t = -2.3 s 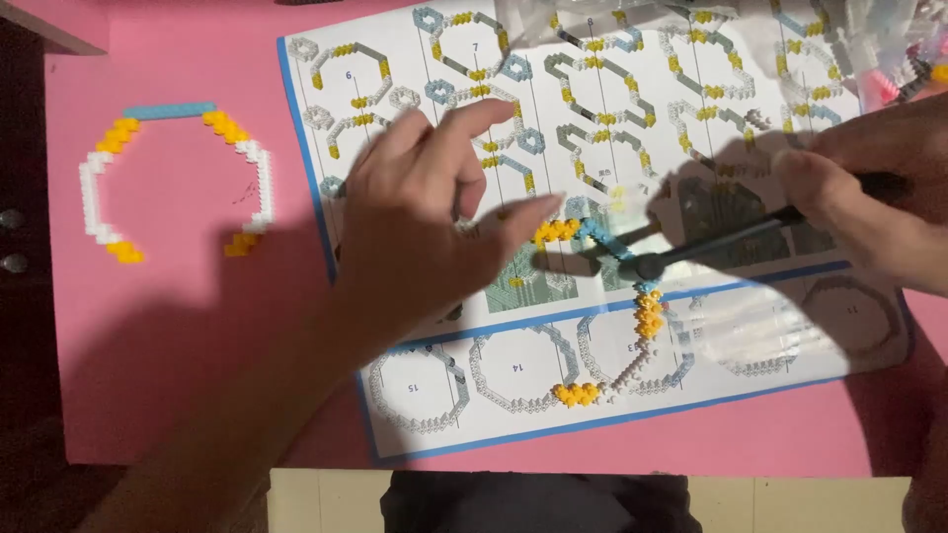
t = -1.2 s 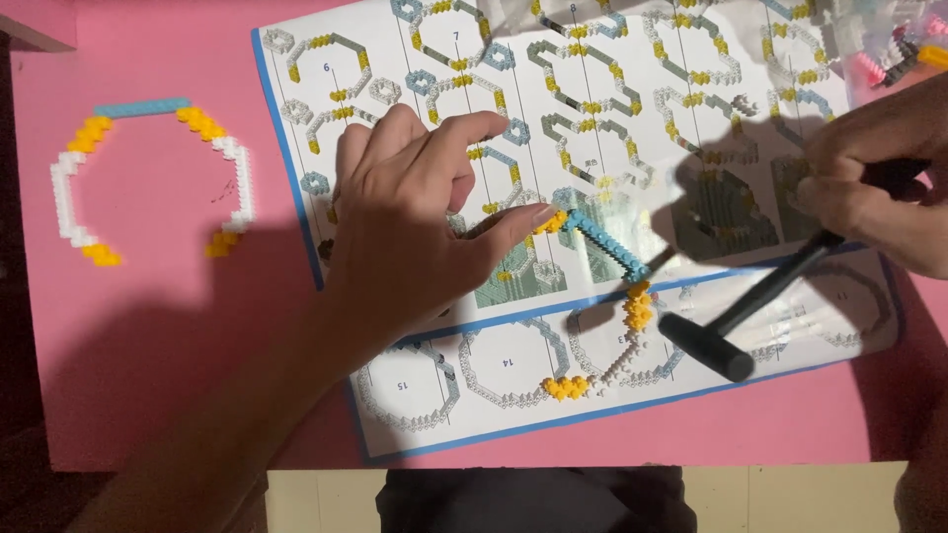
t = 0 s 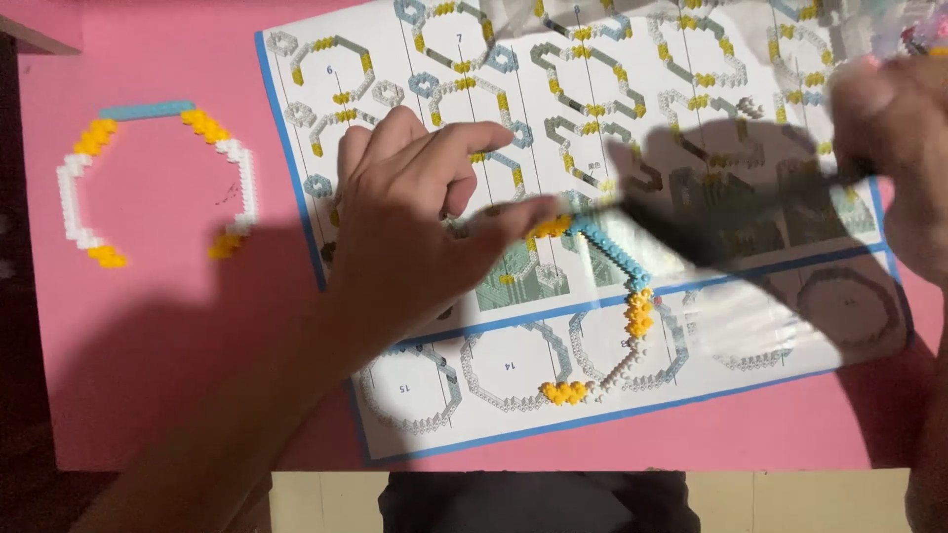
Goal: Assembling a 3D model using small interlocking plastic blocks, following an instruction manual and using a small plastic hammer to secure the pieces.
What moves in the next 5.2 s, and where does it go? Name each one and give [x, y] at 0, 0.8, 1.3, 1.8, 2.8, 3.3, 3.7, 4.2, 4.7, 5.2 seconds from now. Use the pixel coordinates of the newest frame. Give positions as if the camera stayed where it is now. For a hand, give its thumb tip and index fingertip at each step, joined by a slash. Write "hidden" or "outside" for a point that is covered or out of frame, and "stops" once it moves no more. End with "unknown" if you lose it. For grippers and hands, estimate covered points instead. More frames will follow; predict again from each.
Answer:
small black plastic hammer: [748, 207] [634, 130] [658, 104] [686, 77] [695, 77] stops
yellow, blue and white half-ring of blocks: [635, 278] [640, 278] [642, 277] [642, 277] [626, 256] [616, 242] [601, 219] [590, 233] [595, 212] [598, 211]
left hand: [554, 210]/[506, 152] [543, 195]/[507, 204] [561, 240]/[509, 237] [543, 258]/[480, 247] [496, 289]/[454, 255] [485, 255]/[473, 224] [480, 238]/[476, 198] [485, 251]/[478, 210] [481, 235]/[467, 193] [478, 227]/[468, 155]
right hand: [859, 105]/[862, 143] [668, 152]/[700, 127] [694, 127]/[724, 93] [710, 89]/[756, 86] [586, 274]/[625, 216] [589, 254]/[623, 213] [592, 231]/[615, 207] [579, 244]/[609, 219] [593, 228]/[609, 197] [605, 230]/[618, 193]

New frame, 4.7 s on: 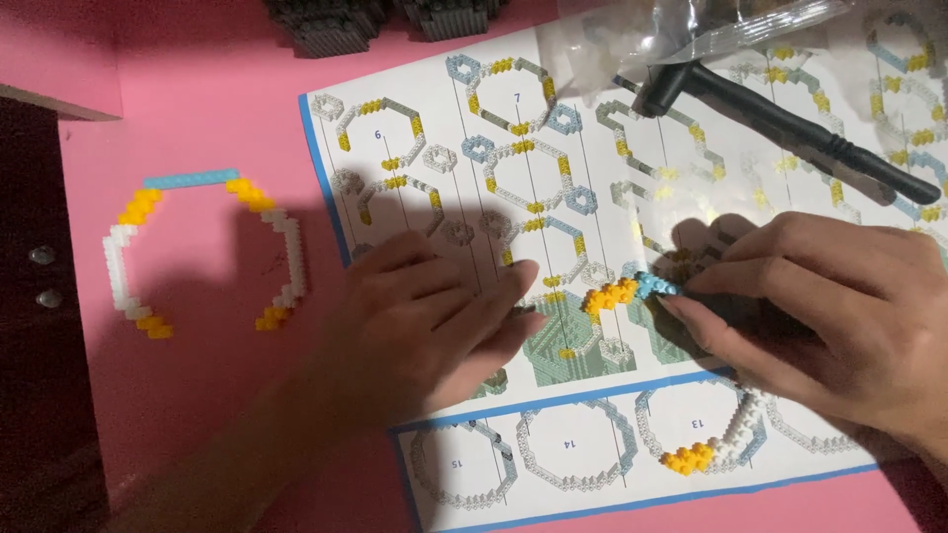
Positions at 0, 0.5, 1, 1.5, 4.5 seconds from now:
yellow, blue and white half-ring of blocks: [668, 290] [665, 280] [664, 278] [668, 275] [734, 331]
left hand: [541, 314]/[530, 277] [535, 300]/[532, 238] [552, 299]/[536, 241] [553, 300]/[533, 243] [553, 306]/[541, 247]
right hand: [670, 316]/[690, 283] [679, 310]/[694, 269] [681, 309]/[684, 266] [687, 306]/[688, 262] [703, 394]/[716, 361]

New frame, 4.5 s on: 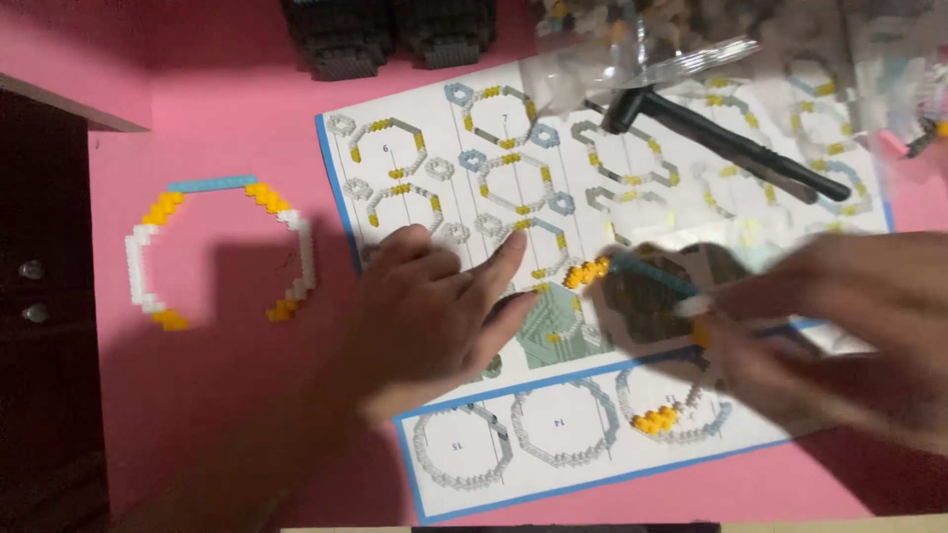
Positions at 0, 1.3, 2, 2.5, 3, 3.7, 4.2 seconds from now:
yellow, blue and white half-ring of blocks: [681, 293] [659, 271] [659, 271] [627, 279] [676, 296] [638, 305] [635, 336]
tiny white block: hidden [585, 380] hidden hidden [540, 299] [544, 300] [549, 325]
left hand: [536, 291]/[524, 237] [582, 388]/[586, 338] [551, 343]/[562, 327] [545, 328]/[553, 315] [536, 313]/[550, 290] [528, 300]/[553, 294] [536, 324]/[564, 275]
right hand: [662, 351]/[670, 321] [594, 394]/[585, 364] [590, 312]/[584, 231] [619, 317]/[621, 269] [654, 344]/[647, 300] [621, 341]/[605, 327] [598, 366]/[592, 344]

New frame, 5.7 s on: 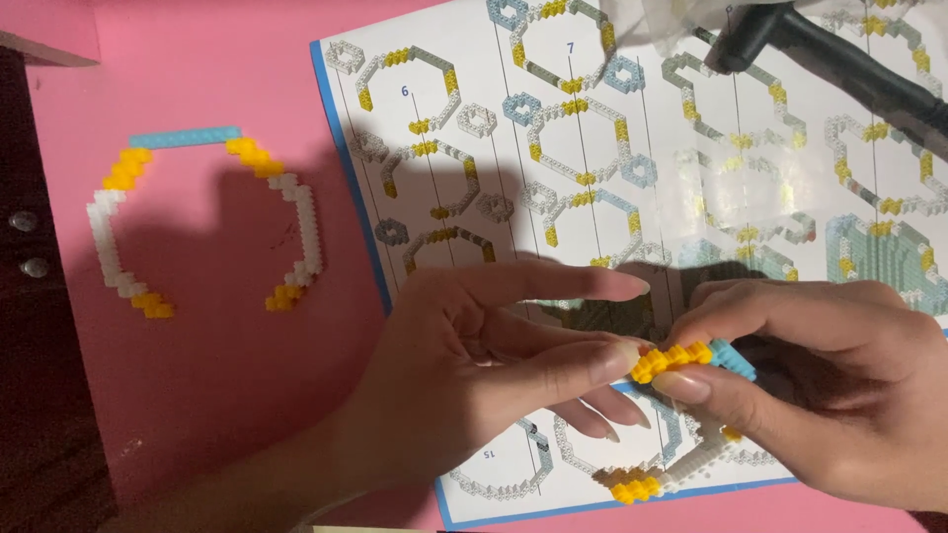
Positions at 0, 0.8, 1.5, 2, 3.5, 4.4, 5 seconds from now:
left hand: [621, 359]/[645, 291] [620, 357]/[646, 306] [626, 356]/[637, 308] [630, 356]/[643, 306] [628, 362]/[639, 318] [638, 367]/[632, 337] [637, 371]/[617, 342]
right hand: [667, 381]/[665, 355] [664, 378]/[661, 355] [662, 377]/[663, 359] [667, 380]/[662, 358] [663, 383]/[661, 365] [662, 385]/[671, 370] [668, 380]/[685, 326]

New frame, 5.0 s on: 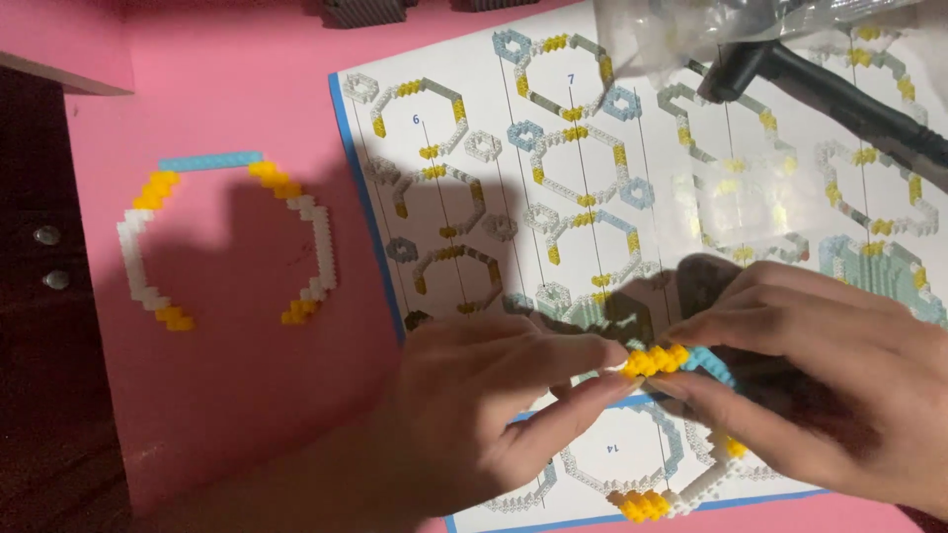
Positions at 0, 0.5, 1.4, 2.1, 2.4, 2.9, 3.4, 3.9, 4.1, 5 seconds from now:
small black plastic hammer: [841, 104] [841, 104] [823, 244] [801, 275] [835, 265] [837, 238] [818, 130] [785, 142] stops
yellow, blue and white half-ring of blocks: [718, 370] [758, 378] [752, 379] [755, 379] [753, 378] [758, 382] [749, 379] [748, 371] [748, 371] [760, 383]
tiny white block: [616, 364] [626, 301] [628, 299] hidden hidden hidden hidden hidden hidden hidden
left hand: [628, 386]/[607, 358] [617, 341]/[611, 313] [596, 325]/[626, 312] [596, 331]/[621, 313] [589, 329]/[609, 324] [604, 340]/[628, 311] [633, 360]/[644, 300] [629, 351]/[628, 291] [626, 351]/[627, 287] [627, 344]/[619, 300]
right hand: [659, 395]/[675, 343] [856, 214]/[906, 157] [928, 183]/outside [892, 219]/[918, 274] [929, 194]/[937, 258] outside/[917, 215] [919, 151]/[938, 122] [847, 171]/[854, 137] [839, 163]/[853, 145] [844, 163]/[843, 148]

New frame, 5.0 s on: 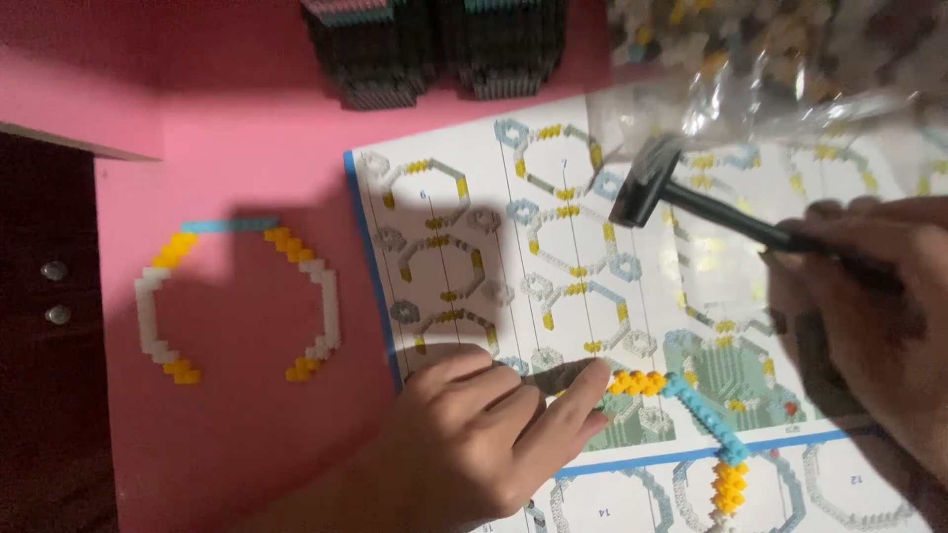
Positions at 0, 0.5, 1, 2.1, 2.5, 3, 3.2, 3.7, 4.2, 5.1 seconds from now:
yellow, blue and white half-ring of blocks: [733, 449] [736, 469] [739, 468] [746, 470] [746, 470] [746, 470] [746, 470] [750, 492] [727, 412] [711, 404]
tiny white block: hidden hidden hidden hidden [599, 419] [602, 409] [603, 405] [606, 395] [643, 420] [636, 429]
tiny white block: hidden hidden hidden hidden hidden hidden [618, 478] hidden hidden [616, 455]
left hand: [608, 407]/[600, 366] [567, 412]/[610, 397] [596, 423]/[596, 408] [611, 446]/[607, 417] [606, 450]/[609, 390] [634, 532]/[651, 500] [607, 493]/[621, 467] [530, 361]/[556, 325] [598, 454]/[614, 436] [608, 477]/[606, 439]
right hand: [803, 243]/[802, 231] [762, 296]/[789, 271] outside/[940, 129] [888, 101]/[879, 99] [906, 181]/outside outside/[648, 509] [661, 520]/[655, 453] [645, 428]/[624, 371] [682, 439]/[662, 422] [671, 438]/[641, 433]

